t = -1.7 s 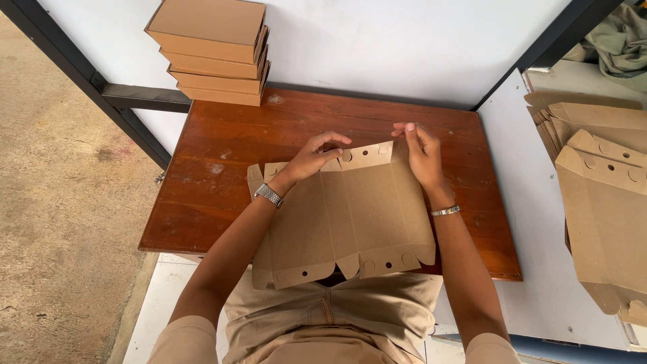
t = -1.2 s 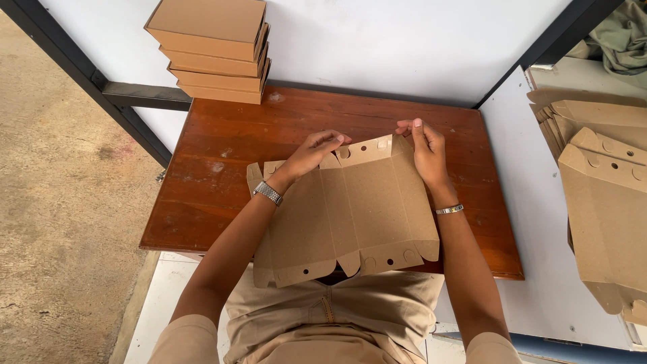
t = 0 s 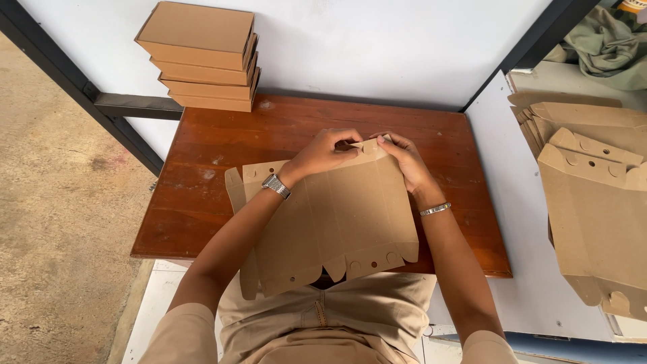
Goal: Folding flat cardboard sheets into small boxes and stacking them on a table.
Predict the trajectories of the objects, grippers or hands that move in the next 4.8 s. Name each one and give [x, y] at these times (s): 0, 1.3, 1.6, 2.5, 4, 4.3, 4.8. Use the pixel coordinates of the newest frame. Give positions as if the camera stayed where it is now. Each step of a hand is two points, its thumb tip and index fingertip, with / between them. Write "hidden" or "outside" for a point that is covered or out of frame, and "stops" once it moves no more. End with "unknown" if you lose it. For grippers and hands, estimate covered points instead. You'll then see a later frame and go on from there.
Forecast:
flat die-cut cardboard box blank: [323, 217] [324, 229] [322, 227] [325, 224] [327, 208] [338, 194] [347, 209]
left hand: [359, 151]/[364, 147] [366, 154]/[368, 148] [371, 153]/[371, 146] [374, 151]/[373, 147] [350, 146]/[354, 130] [367, 218]/[374, 188] [336, 211]/[357, 199]
right hand: [375, 137]/[372, 139] [375, 138]/[375, 153] [375, 135]/[375, 152] [378, 134]/[379, 152] [390, 138]/[390, 134] [416, 144]/[418, 138] [426, 140]/[425, 138]

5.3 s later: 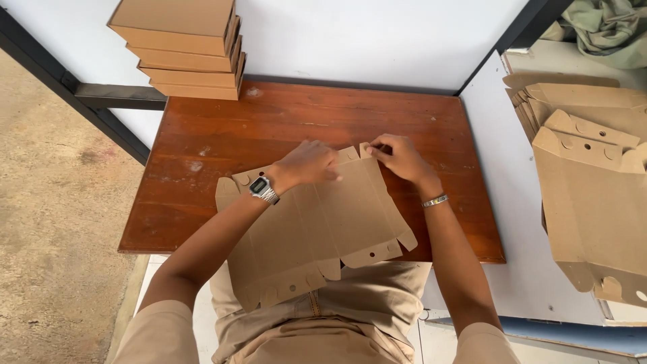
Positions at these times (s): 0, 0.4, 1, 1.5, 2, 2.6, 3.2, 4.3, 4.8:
left hand: [337, 179]/[330, 173] [365, 148]/[364, 140] [360, 144]/[362, 143] [363, 146]/[361, 143] [364, 146]/[361, 144] [362, 145]/[362, 144] [361, 143]/[362, 142] [341, 133]/[343, 141] [345, 136]/[351, 142]
right hand: [370, 147]/[369, 148] [364, 141]/[363, 143] [366, 140]/[363, 142] [366, 142]/[362, 145] [367, 142]/[363, 145] [366, 140]/[362, 144] [366, 139]/[361, 144] [362, 141]/[356, 139] [362, 139]/[356, 139]

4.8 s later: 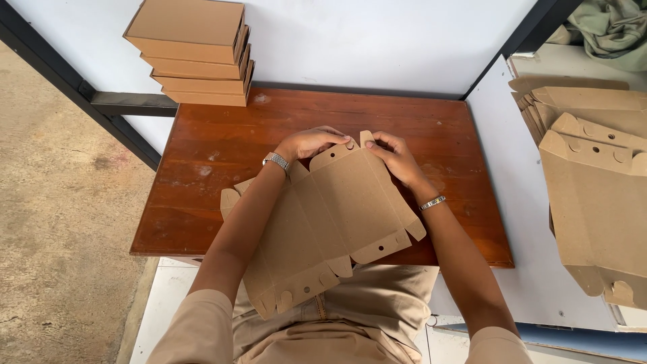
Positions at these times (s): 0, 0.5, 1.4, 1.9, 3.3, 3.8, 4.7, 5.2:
flat die-cut cardboard box blank: [318, 223] [318, 223] [344, 184] [361, 211] stops
left hand: [351, 139]/[356, 145] [351, 140]/[351, 145] [324, 144]/[321, 136] [344, 163]/[346, 156] [346, 157]/[339, 159] stops
right hand: [367, 142]/[361, 142] [366, 142]/[361, 142] [410, 132]/[412, 115] [351, 156]/[349, 156] [350, 158]/[351, 161] stops

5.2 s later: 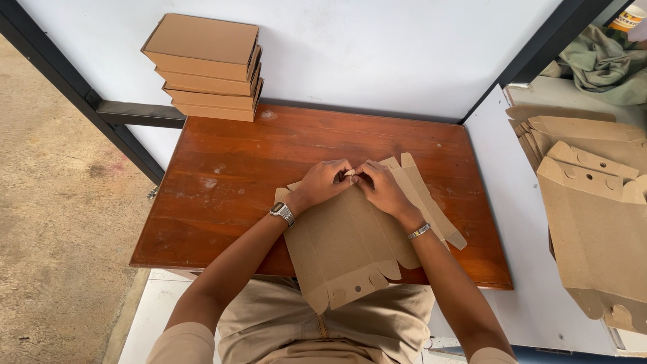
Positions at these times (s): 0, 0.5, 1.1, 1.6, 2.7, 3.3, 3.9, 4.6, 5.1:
left hand: [349, 179]/[347, 178] [349, 181]/[346, 177] [349, 181]/[345, 179] [350, 182]/[346, 179] [344, 179]/[345, 168] [337, 181]/[340, 164] [339, 174]/[341, 167] [333, 166]/[341, 161] [334, 165]/[341, 161]
right hand: [354, 178]/[356, 179] [354, 177]/[356, 179] [354, 177]/[356, 179] [354, 178]/[354, 180] [354, 178]/[355, 179] [352, 180]/[352, 172] [356, 175]/[354, 161] stops

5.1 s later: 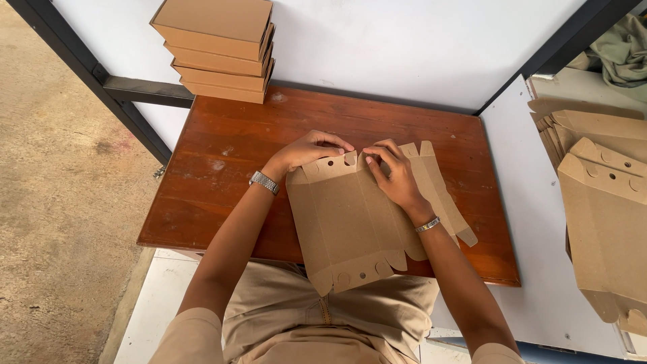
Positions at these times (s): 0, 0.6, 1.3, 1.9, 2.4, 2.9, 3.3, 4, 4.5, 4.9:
flat die-cut cardboard box blank: [374, 212] [374, 217] [374, 218] [375, 218] [375, 219] [374, 218] [378, 216] [389, 203] stops
left hand: [346, 151]/[353, 148] [346, 169]/[347, 157] [345, 170]/[346, 160] [311, 168]/[313, 156] [314, 164]/[318, 155] [316, 169]/[322, 159] [322, 158]/[324, 149] [334, 143]/[337, 131] [339, 150]/[342, 133] [340, 150]/[340, 133]
right hand: [370, 157]/[364, 152] [370, 159]/[364, 153] [370, 160]/[364, 154] [370, 159]/[365, 155] [371, 159]/[365, 155] [370, 160]/[364, 156] [371, 160]/[366, 155] [387, 147]/[382, 144] stops

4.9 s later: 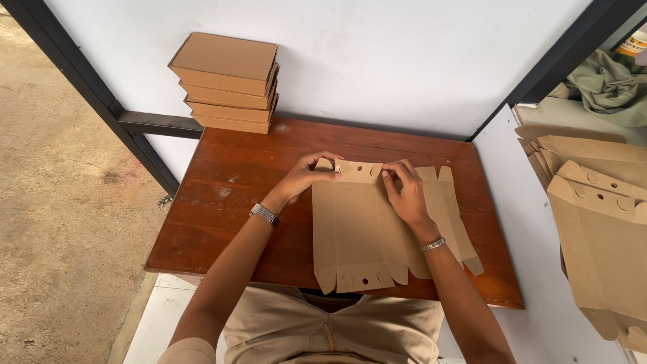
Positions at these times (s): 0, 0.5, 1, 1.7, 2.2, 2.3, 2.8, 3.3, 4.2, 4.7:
flat die-cut cardboard box blank: [391, 224] [391, 225] [392, 226] [395, 219] [402, 231] stops
left hand: [342, 176]/[341, 160] [342, 177]/[341, 161] [342, 178]/[342, 161] [335, 166]/[334, 160] [339, 170]/[338, 169] [339, 170]/[338, 170] [340, 168]/[344, 176] stops
right hand: [386, 172]/[383, 169] [385, 172]/[382, 169] [385, 173]/[382, 169] [394, 168]/[397, 154] [345, 169]/[345, 167] [346, 169]/[346, 169] [346, 172]/[345, 173] [344, 173]/[343, 171] [344, 177]/[346, 178] [344, 178]/[348, 182]

